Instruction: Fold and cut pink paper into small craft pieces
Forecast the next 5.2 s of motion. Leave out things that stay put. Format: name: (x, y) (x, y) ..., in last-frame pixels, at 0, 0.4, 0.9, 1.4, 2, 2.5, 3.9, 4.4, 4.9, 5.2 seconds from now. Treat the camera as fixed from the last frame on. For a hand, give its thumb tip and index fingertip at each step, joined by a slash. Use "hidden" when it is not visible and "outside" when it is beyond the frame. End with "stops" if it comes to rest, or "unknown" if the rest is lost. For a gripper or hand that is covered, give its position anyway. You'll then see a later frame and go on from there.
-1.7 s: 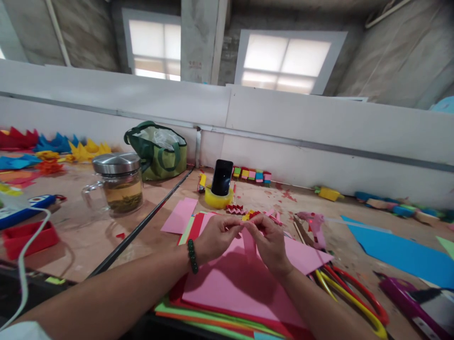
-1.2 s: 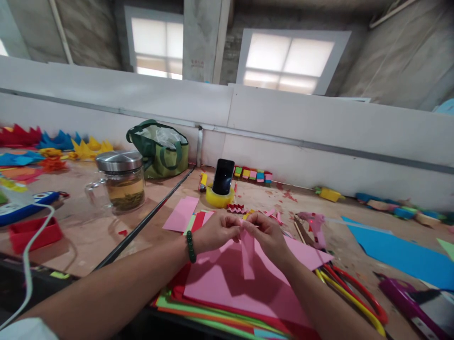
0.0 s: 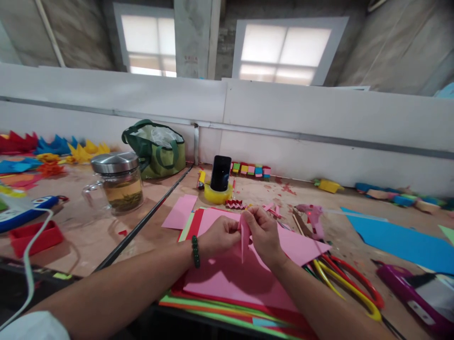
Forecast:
small folded pink paper strip: (245, 237) (251, 229) (242, 230) (237, 212) (234, 213) (234, 233) (229, 214) (227, 214) (232, 214) (237, 222)
left hand: (254, 238)/(247, 248) (254, 253)/(251, 258) (249, 227)/(239, 232) (235, 211)/(228, 209) (234, 203)/(233, 214) (234, 240)/(231, 248) (235, 200)/(241, 207) (237, 201)/(238, 210) (247, 217)/(244, 227) (251, 227)/(247, 241)
right hand: (244, 211)/(246, 219) (254, 203)/(254, 213) (248, 207)/(249, 216) (246, 212)/(250, 204) (244, 218)/(243, 210) (238, 241)/(233, 228) (237, 218)/(243, 219) (237, 221)/(240, 225) (245, 221)/(246, 215) (246, 221)/(245, 231)

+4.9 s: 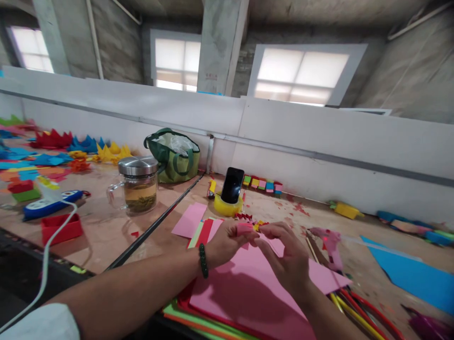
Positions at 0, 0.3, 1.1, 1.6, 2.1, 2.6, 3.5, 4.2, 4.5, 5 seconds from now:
small folded pink paper strip: (245, 230) (249, 239) (240, 244) (240, 250) (243, 251) (242, 251) (234, 254) (240, 251) (242, 249) (236, 253)
left hand: (261, 235)/(255, 245) (265, 246)/(258, 261) (257, 242)/(248, 251) (236, 256)/(231, 245) (237, 259)/(239, 262) (233, 265)/(244, 260) (228, 278)/(229, 275) stops
right hand: (257, 238)/(259, 233) (259, 238)/(258, 250) (256, 230)/(261, 244) (252, 247)/(257, 256) (252, 247)/(255, 253) (252, 247)/(257, 251) (240, 250)/(244, 253) (243, 249)/(255, 251) (246, 243)/(254, 244) (236, 246)/(244, 250)

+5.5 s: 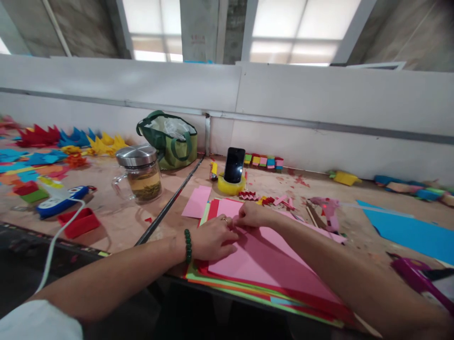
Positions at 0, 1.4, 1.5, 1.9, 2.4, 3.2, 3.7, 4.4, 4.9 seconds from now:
small folded pink paper strip: (240, 230) (248, 225) (249, 225) (247, 226) (244, 227) (249, 224) (242, 222) (244, 223) (250, 222)
left hand: (237, 248)/(234, 246) (237, 248)/(238, 244) (237, 248)/(238, 244) (237, 248)/(238, 244) (237, 248)/(238, 244) (249, 236)/(241, 227) (233, 220)/(241, 207) (236, 244)/(237, 245) (244, 226)/(245, 218)
right hand: (237, 223)/(246, 226) (267, 225)/(274, 227) (268, 223)/(274, 224) (262, 228)/(268, 230) (240, 221)/(249, 224) (255, 218)/(256, 220) (250, 225)/(253, 212) (256, 229)/(264, 232) (265, 215)/(269, 226)

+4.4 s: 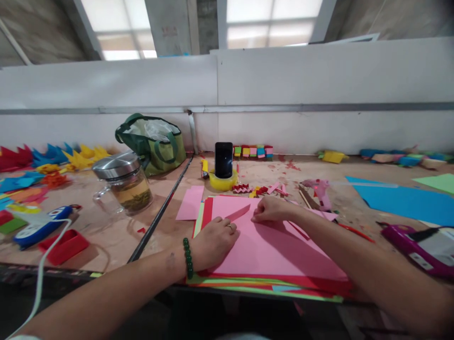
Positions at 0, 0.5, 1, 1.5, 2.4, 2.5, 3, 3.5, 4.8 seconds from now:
small folded pink paper strip: (240, 217) (246, 215) (242, 213) (242, 220) (251, 221) (250, 219) (244, 218) (244, 217) (239, 199)
left hand: (233, 240)/(235, 240) (240, 220)/(240, 212) (239, 215)/(242, 206) (237, 219)/(234, 211) (237, 223)/(243, 219) (237, 221)/(243, 213) (237, 217)/(233, 224) (239, 233)/(236, 237) (247, 189)/(245, 196)
right hand: (252, 220)/(260, 222) (260, 205)/(265, 216) (251, 211)/(244, 198) (249, 219)/(239, 202) (256, 204)/(251, 197) (258, 203)/(255, 204) (254, 223)/(248, 222) (255, 233)/(251, 234) (246, 201)/(244, 203)

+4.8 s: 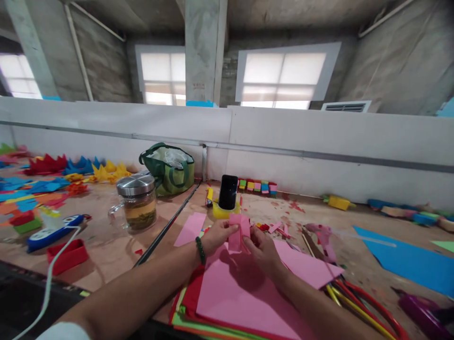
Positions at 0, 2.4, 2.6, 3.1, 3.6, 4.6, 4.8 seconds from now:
small folded pink paper strip: (238, 233) (235, 234) (238, 233) (242, 232) (243, 225) (245, 229) (243, 230)
left hand: (247, 224)/(245, 232) (233, 238)/(240, 220) (230, 228)/(237, 214) (232, 246)/(242, 237) (238, 233)/(240, 234) (241, 228)/(240, 227) (240, 229)/(239, 228)
right hand: (244, 236)/(243, 238) (251, 244)/(241, 242) (251, 240)/(245, 240) (251, 238)/(248, 237) (250, 235)/(245, 235) (249, 230)/(248, 232) (249, 233)/(249, 231)

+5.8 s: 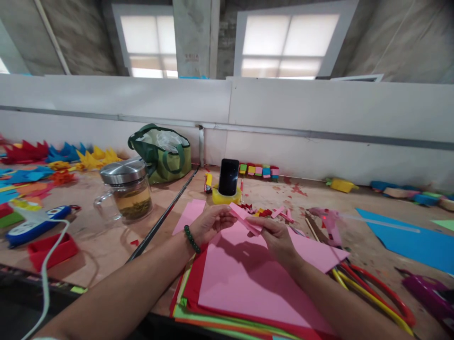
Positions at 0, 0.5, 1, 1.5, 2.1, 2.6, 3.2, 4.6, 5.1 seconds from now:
small folded pink paper strip: (244, 218) (241, 215) (246, 226) (255, 238) (256, 239) (257, 238) (258, 239) (257, 231) (260, 234)
left hand: (234, 209)/(233, 213) (232, 202)/(236, 212) (245, 223)/(246, 225) (252, 228)/(252, 243) (254, 231)/(256, 244) (252, 231)/(254, 245) (252, 232)/(254, 245) (249, 236)/(256, 245) (245, 238)/(265, 233)
right hand: (257, 228)/(246, 221) (254, 231)/(242, 224) (255, 228)/(251, 221) (254, 225)/(254, 227) (255, 227)/(254, 227) (255, 228)/(255, 228) (256, 227)/(257, 227) (254, 235)/(258, 233) (256, 236)/(265, 231)

